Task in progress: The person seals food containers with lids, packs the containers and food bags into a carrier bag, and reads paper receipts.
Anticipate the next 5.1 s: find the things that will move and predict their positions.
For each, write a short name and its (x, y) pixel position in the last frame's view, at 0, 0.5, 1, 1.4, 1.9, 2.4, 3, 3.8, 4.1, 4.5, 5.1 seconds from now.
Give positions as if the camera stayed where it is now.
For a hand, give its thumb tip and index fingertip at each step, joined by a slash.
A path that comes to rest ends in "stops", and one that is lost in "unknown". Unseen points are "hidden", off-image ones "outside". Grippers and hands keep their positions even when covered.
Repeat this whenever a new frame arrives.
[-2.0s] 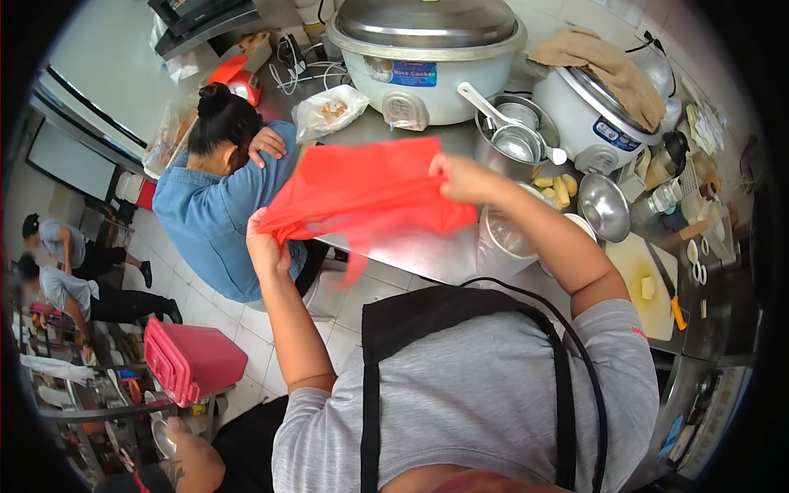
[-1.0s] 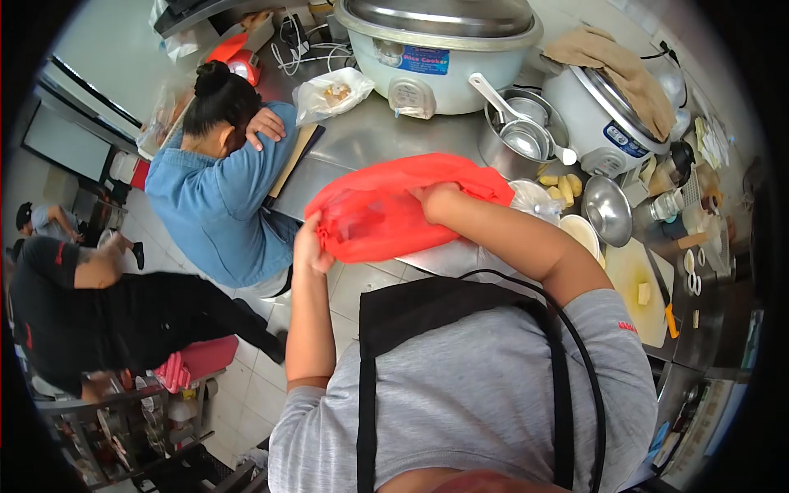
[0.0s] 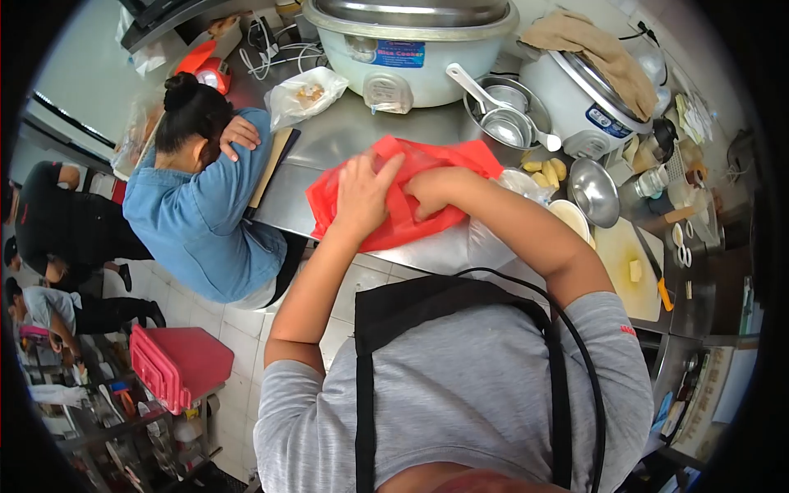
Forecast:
red carrier bag: (401, 195) (412, 185) (394, 187) (391, 170) (394, 178) (376, 205) (388, 225) (398, 209) (415, 202) (418, 192) (434, 189)
food tub in clear plastic bag: (515, 203) (508, 214) (505, 210) (508, 212) (488, 155) (370, 197) (396, 224) (407, 213) (421, 181) (418, 167) (438, 167)
left hand: (382, 192)/(395, 159) (380, 174)/(372, 109) (362, 176)/(352, 169) (365, 167)/(367, 170) (376, 181)/(382, 177) (345, 214)/(353, 210) (368, 163)/(376, 151) (387, 287)/(388, 276) (398, 290)/(401, 281) (404, 262)/(405, 255) (422, 266)/(428, 252)
right hand: (424, 217)/(408, 195) (528, 222)/(544, 199) (515, 213)/(522, 200) (518, 201)/(524, 194) (503, 98)/(517, 106) (372, 178)/(381, 171) (396, 214)/(400, 202) (397, 179)/(400, 175) (414, 139)/(408, 127) (424, 140)/(419, 125) (594, 228)/(595, 222)

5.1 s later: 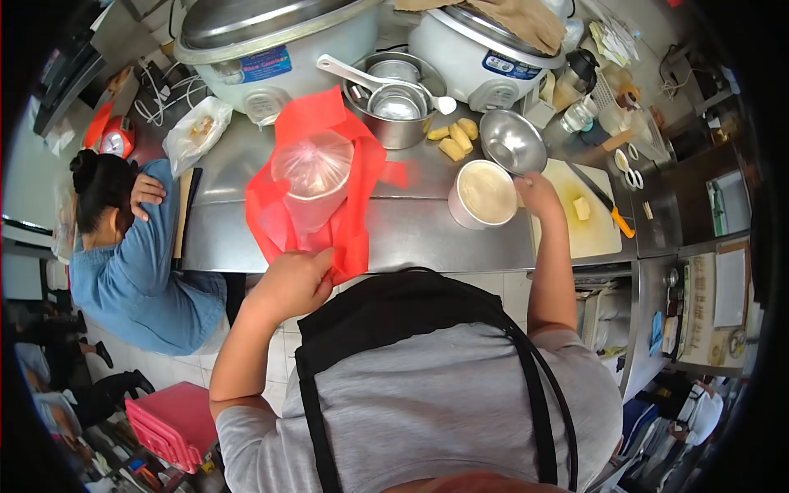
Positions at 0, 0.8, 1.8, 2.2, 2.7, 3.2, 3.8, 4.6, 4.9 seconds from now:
red carrier bag: (314, 197) (350, 261) (314, 222) (321, 203) (534, 290) (639, 312) (668, 263) (667, 255) (667, 255)
food tub in clear plastic bag: (313, 173) hidden (308, 179) (346, 171) hidden hidden hidden (678, 243) (678, 243)
white lidded paper food cup: (483, 195) (299, 223) (315, 251) (315, 264) (628, 334) (670, 338) (683, 270) (682, 260) (682, 260)
left hand: (325, 279)/(327, 263) (326, 320)/(332, 310) (270, 314)/(270, 310) (208, 240)/(196, 243) (570, 228)/(591, 183) (696, 266)/(697, 262) (701, 233)/(702, 232) (698, 169)/(695, 166) (716, 125)/(711, 120)
right hand: (517, 180)/(519, 174) (335, 183)/(311, 178) (299, 136)/(295, 124) (385, 94)/(376, 89) (686, 319)/(685, 314) (709, 341)/(709, 338) (713, 278)/(713, 278) (694, 293)/(690, 291) (659, 304)/(658, 303)

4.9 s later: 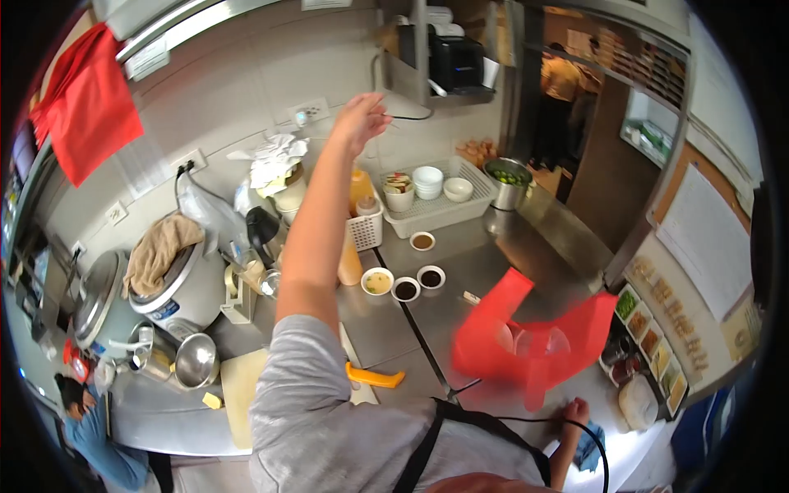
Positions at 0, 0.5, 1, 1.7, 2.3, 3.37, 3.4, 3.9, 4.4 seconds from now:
red carrier bag: (530, 345) (530, 345) (530, 345) (530, 345) (531, 332) (541, 305) stops
small paper order slip: (148, 59) (148, 59) (188, 61) (546, 333) (548, 316) stops
bunch of paper receipts: (444, 22) (444, 22) hidden hidden hidden (441, 24) (442, 26) (462, 24) (386, 106)
left hand: (379, 95)/(379, 98) (199, 51)/(211, 56) (205, 59)/(214, 54) (527, 338)/(522, 329) (528, 259)/(528, 249) (439, 28)/(427, 29) (438, 29)/(427, 29) outside unknown
right hand: (575, 401)/(574, 399) (569, 404)/(571, 405) (568, 404)/(570, 403) (566, 413)/(566, 409) (557, 360)/(537, 349) (536, 358)/(537, 358) stops

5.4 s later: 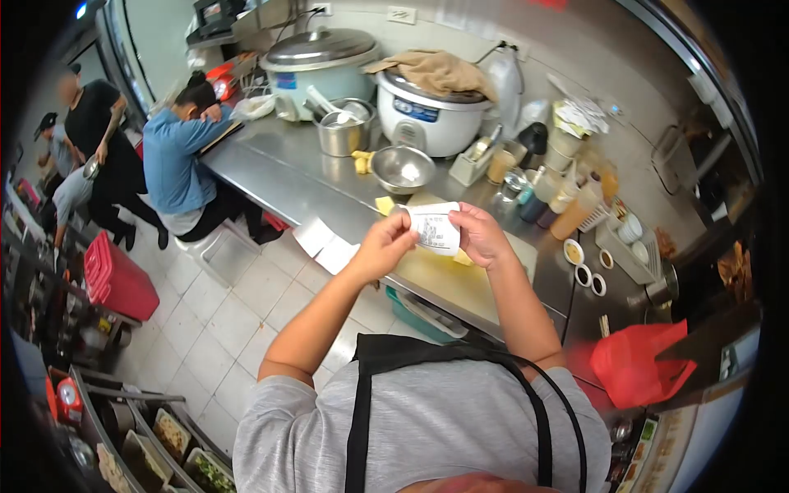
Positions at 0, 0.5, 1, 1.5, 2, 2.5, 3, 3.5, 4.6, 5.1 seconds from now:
bunch of paper receipts: (432, 229) (415, 254) (425, 210) (424, 229) (437, 214) (414, 211) (419, 227) (413, 208) (389, 201) (369, 215)
left hand: (417, 233)/(421, 233) (354, 209)/(386, 212) (424, 206)/(433, 204) (396, 198)/(423, 204) (446, 245)/(452, 235) (414, 209)/(420, 202) (429, 245)/(434, 222) (410, 214)/(421, 209) (375, 181)/(383, 176) (363, 202)/(373, 197)
right hand: (457, 208)/(441, 206) (465, 274)/(450, 269) (463, 237)/(460, 228) (452, 256)/(453, 249) (456, 203)/(448, 207) (437, 234)/(437, 221) (437, 195)/(431, 205) (432, 199)/(429, 196) (410, 222)/(397, 215) (397, 168)/(398, 163)

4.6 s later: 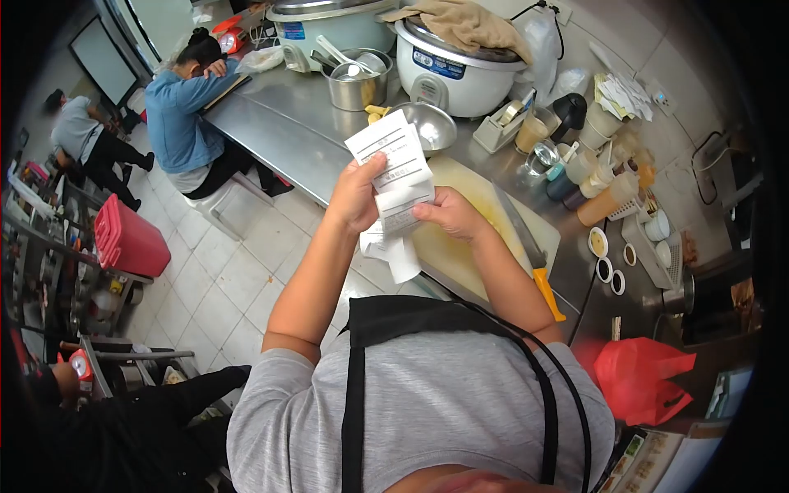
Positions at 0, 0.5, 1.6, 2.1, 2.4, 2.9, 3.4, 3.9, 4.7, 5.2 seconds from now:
bunch of paper receipts: (394, 175) (370, 190) (468, 160) (468, 142) (461, 133) (317, 183) (207, 213) (265, 200) (450, 154) (437, 125)
left hand: (377, 151)/(388, 144) (362, 175)/(376, 168) (457, 152)/(454, 142) (462, 139)/(453, 127) (446, 120)/(444, 106) (278, 174)/(284, 161) (193, 215)/(198, 204) (250, 199)/(251, 182) (426, 138)/(433, 125) (422, 120)/(420, 107)
right hand: (417, 202)/(404, 191) (406, 136)/(408, 129) unknown

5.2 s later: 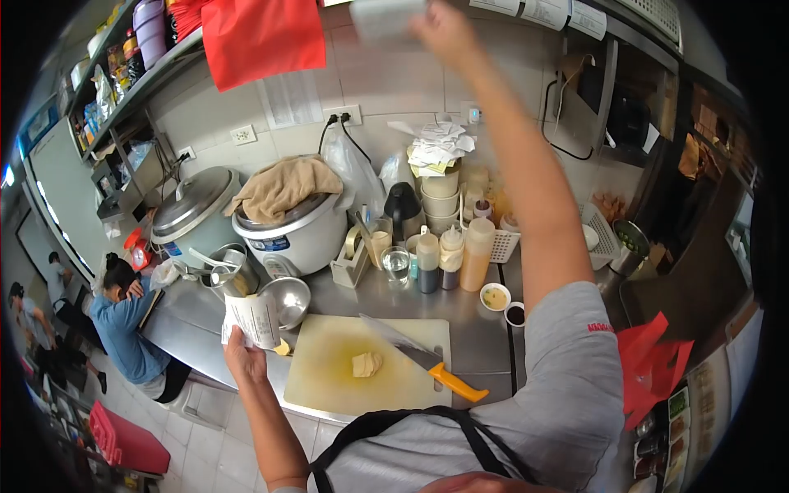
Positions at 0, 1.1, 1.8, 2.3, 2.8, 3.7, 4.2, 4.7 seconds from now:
bunch of paper receipts: (251, 320) (232, 360) (165, 417) outside outside hidden hidden hidden
single paper receipt: (388, 20) (437, 9) hidden hidden hidden hidden hidden hidden
left hand: (236, 325)/(235, 313) (215, 366)/(214, 355) (158, 427)/(153, 420) outside/(126, 490) unknown
right hand: (408, 37)/(418, 31) outside (246, 481)/(234, 488) (133, 485)/(126, 478) (113, 488)/(114, 490) unknown

